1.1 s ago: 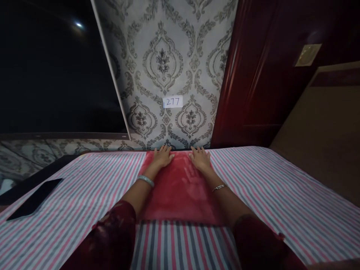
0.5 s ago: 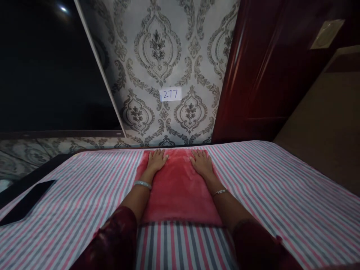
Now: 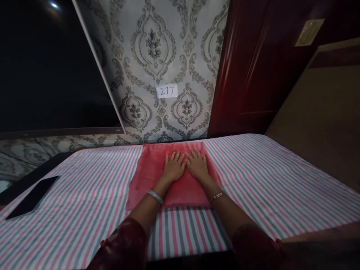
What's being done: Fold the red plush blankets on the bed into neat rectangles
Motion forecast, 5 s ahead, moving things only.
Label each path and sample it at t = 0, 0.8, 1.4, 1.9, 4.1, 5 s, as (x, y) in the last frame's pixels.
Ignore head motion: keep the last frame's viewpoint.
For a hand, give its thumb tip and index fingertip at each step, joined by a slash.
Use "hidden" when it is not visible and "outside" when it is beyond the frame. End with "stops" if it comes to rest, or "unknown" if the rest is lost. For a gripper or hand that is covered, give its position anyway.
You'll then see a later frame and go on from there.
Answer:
red plush blanket: (174, 173) (174, 173) (174, 173) (174, 175) (175, 187) (176, 190)
left hand: (185, 164)/(185, 156) (172, 184)/(170, 168) (157, 188)/(155, 174) (125, 201)/(133, 181) (156, 147)/(149, 141) (150, 157)/(150, 158)
right hand: (187, 161)/(186, 153) (179, 178)/(179, 167) (214, 182)/(213, 169) (220, 201)/(215, 177) (194, 149)/(194, 143) (187, 155)/(186, 155)

